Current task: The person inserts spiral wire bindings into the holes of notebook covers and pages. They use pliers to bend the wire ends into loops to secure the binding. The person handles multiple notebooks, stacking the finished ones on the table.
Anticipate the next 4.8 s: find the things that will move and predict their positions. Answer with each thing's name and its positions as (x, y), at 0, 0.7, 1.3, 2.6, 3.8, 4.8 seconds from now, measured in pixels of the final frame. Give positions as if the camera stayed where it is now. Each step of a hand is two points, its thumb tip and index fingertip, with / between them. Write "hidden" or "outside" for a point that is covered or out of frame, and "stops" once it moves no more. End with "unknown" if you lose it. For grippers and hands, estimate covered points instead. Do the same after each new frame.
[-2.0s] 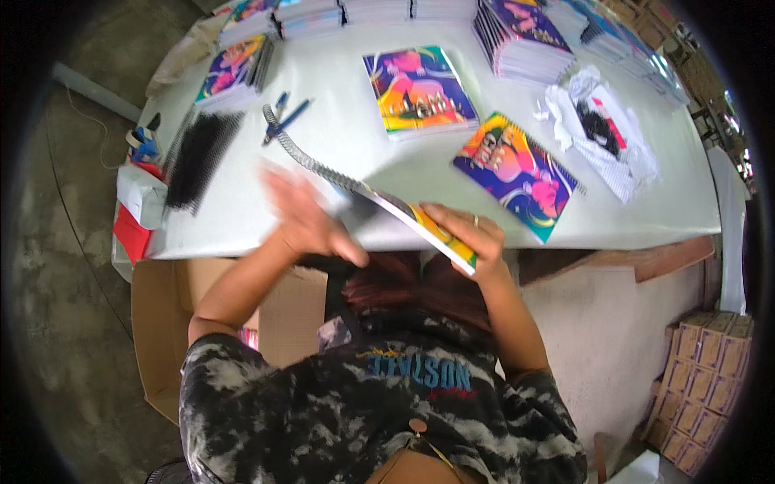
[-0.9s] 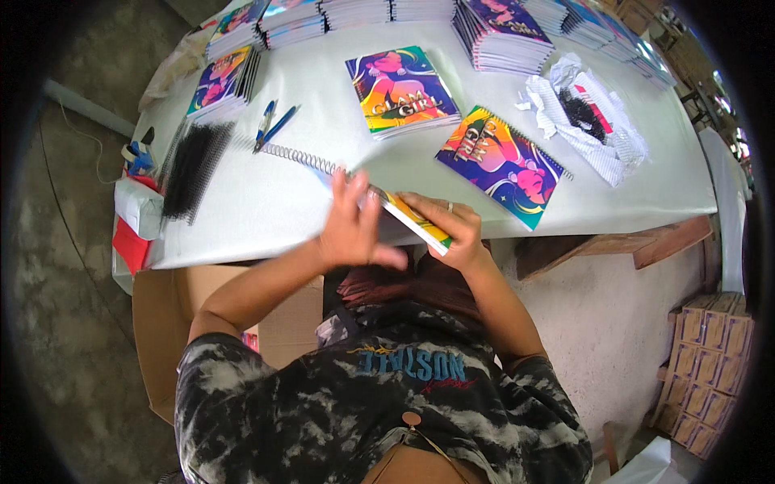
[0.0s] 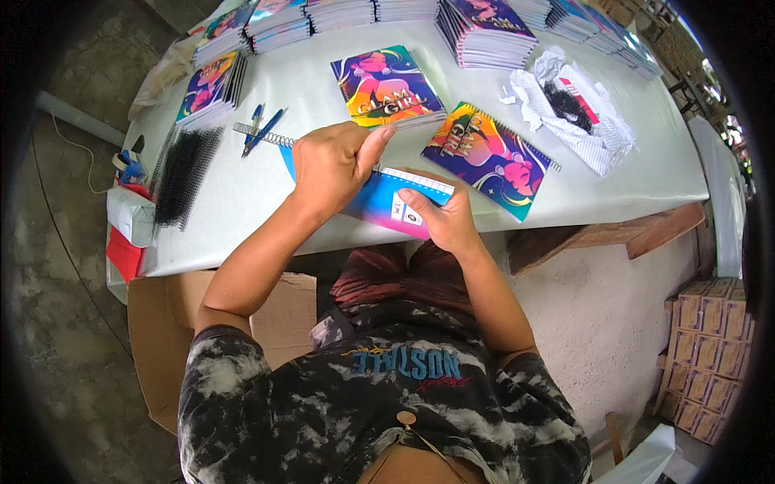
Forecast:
Glam Girl notebook with blue back: (369, 191) (350, 189) (348, 185) (380, 200) (421, 224) (506, 149)
black spiral wire coil: (297, 145) (332, 167) (347, 168) hidden (439, 208) (488, 181)
left hand: (373, 148)/(363, 151) (401, 289)/(395, 205) (417, 288)/(410, 202) (421, 188)/(371, 100) (403, 197)/(408, 187) (445, 166)/(444, 143)
right hand: (401, 193)/(393, 171) (392, 216)/(380, 181) (381, 219)/(378, 180) (398, 203)/(390, 175) (421, 215)/(437, 208) (516, 210)/(540, 195)

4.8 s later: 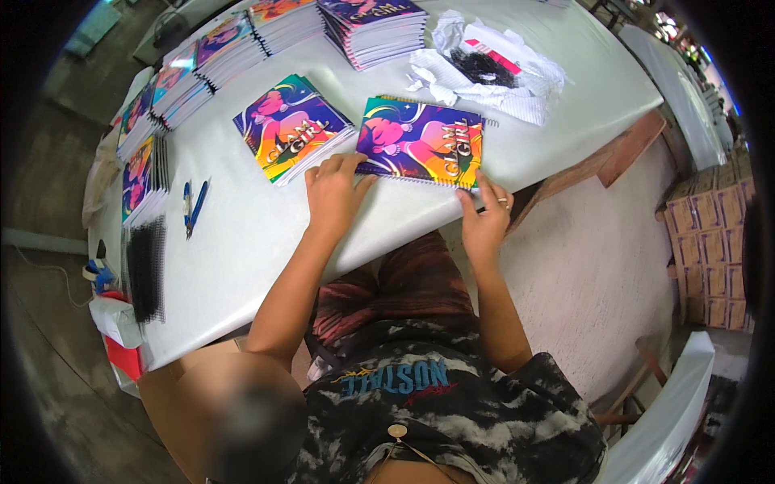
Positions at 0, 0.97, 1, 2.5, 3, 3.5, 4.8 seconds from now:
Glam Girl notebook with blue back: (291, 126) (317, 224) (316, 222) (315, 215) (311, 229) (319, 221) (319, 230)
black spiral wire coil: hidden (157, 289) (157, 289) (199, 248) (197, 272) (194, 279) (202, 271)
left hand: (370, 181)/(361, 158) (274, 257)/(263, 233) (275, 257)/(267, 235) (203, 225)/(223, 246) (193, 217)/(211, 247) (204, 233)/(218, 254) (207, 244)/(223, 263)
right hand: (459, 197)/(479, 172) (343, 228)/(339, 220) (341, 225)/(337, 216) (348, 209)/(335, 189) (349, 223)/(331, 213) (353, 217)/(342, 197) (354, 229)/(341, 211)

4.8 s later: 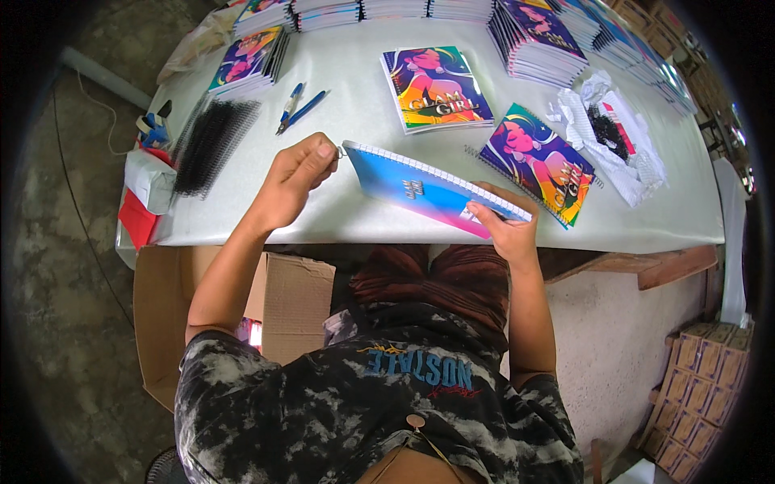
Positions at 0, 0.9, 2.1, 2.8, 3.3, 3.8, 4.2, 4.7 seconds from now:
Glam Girl notebook with blue back: (430, 191) (430, 196) (428, 203) (426, 203) (424, 214) (411, 217) stops
black spiral wire coil: (303, 167) (302, 156) (289, 138) (308, 137) (327, 141) (297, 143) (315, 156) (336, 152)
left hand: (328, 142)/(328, 171) (327, 167)/(335, 150) (352, 146)/(352, 129) (367, 157)/(360, 85) (379, 242)/(336, 168) (378, 240)/(329, 153) (382, 251)/(326, 194) (393, 251)/(358, 174)
right hand: (471, 207)/(468, 186) (473, 209)/(465, 190) (465, 220)/(457, 194) (463, 220)/(454, 198) (455, 230)/(457, 204) (439, 236)/(441, 211) (440, 234)/(443, 209) (442, 233)/(447, 204)

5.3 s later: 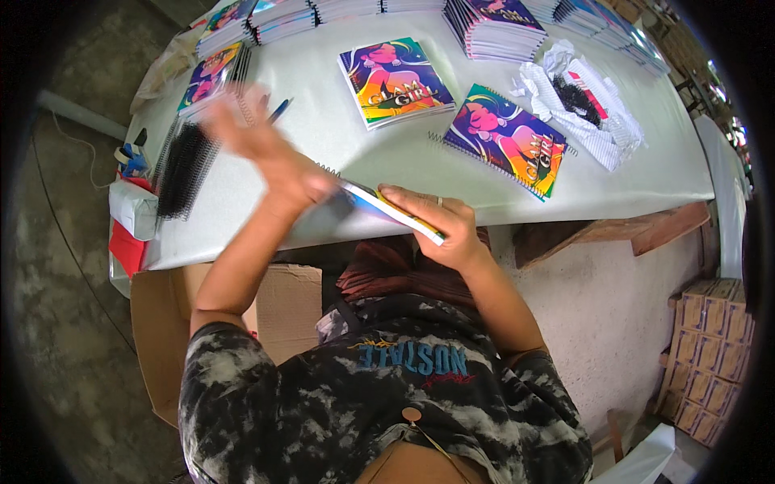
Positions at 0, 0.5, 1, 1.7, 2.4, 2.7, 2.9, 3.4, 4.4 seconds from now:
Glam Girl notebook with blue back: (367, 203) (369, 212) (376, 193) (366, 209) (355, 187) (399, 170) (396, 170) (394, 174) (392, 177)
black spiral wire coil: (309, 163) (303, 173) (314, 146) (340, 190) (316, 172) (330, 114) (331, 114) (331, 118) (324, 122)
left hand: (349, 194)/(282, 111) (378, 270)/(339, 217) (377, 155)/(358, 145) (355, 194)/(277, 129) outside (438, 102)/(397, 115) (432, 99)/(399, 111) (426, 100)/(411, 105) (400, 157)/(392, 146)
right hand: (408, 211)/(393, 187) (405, 220)/(389, 196) (414, 209)/(401, 179) (397, 223)/(384, 195) (389, 206)/(375, 178) (433, 167)/(427, 151) (436, 164)/(427, 147) (426, 170)/(419, 149) (422, 172)/(415, 157)

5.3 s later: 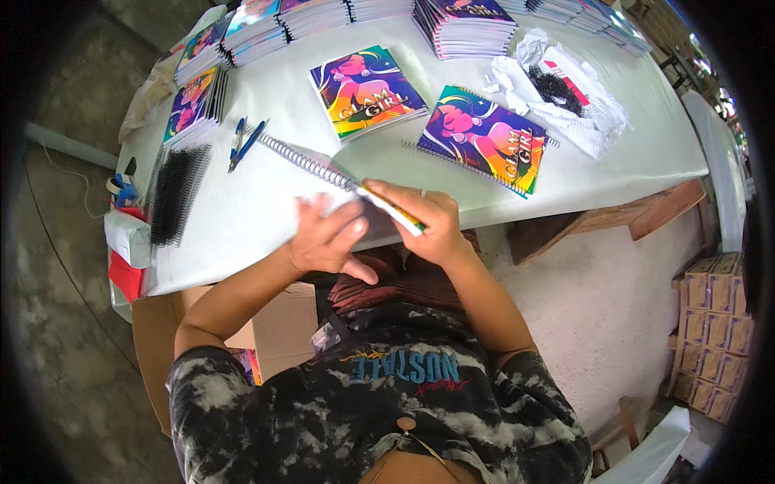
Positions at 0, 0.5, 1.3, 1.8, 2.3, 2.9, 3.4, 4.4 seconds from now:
Glam Girl notebook with blue back: (351, 191) (339, 209) (339, 193) (342, 184) (374, 160) (424, 246) (423, 242) (504, 128)
black spiral wire coil: (309, 165) (322, 192) (306, 169) (341, 172) (396, 157) (464, 231) (466, 233) (516, 90)
left hand: (372, 272)/(347, 203) (381, 250)/(317, 168) (342, 252)/(282, 182) (397, 304)/(395, 228) (419, 270)/(386, 175) (415, 210)/(418, 203) (415, 213)/(424, 209) (459, 94)/(444, 77)
right hand: (386, 206)/(370, 180) (374, 225)/(357, 197) (374, 211)/(356, 180) (378, 213)/(371, 178) (367, 247)/(386, 154) (432, 215)/(433, 202) (432, 220)/(437, 217) (551, 165)/(558, 154)

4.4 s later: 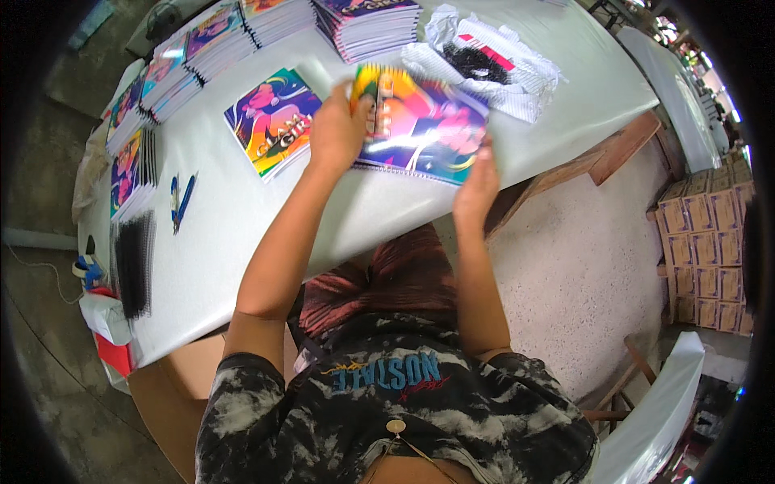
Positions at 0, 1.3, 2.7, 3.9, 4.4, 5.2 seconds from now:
Glam Girl notebook with blue back: (418, 125) (404, 141) stops
black spiral wire coil: (426, 80) (427, 100) stops
Glam Girl notebook with blue back: (276, 120) (284, 225) (305, 212) (302, 224) (298, 232) (294, 237)
black spiral wire coil: hidden hidden (173, 282) (171, 248) (171, 243) (175, 243)
left hand: (368, 101)/(350, 88) (231, 260)/(183, 221) (130, 245)/(146, 230) (215, 226)/(207, 199) (215, 226)/(206, 206) (216, 224)/(208, 211)
right hand: (480, 147)/(487, 133) (333, 219)/(329, 212) (355, 200)/(345, 176) (352, 213)/(338, 195) (348, 227)/(325, 212) (344, 229)/(321, 214)

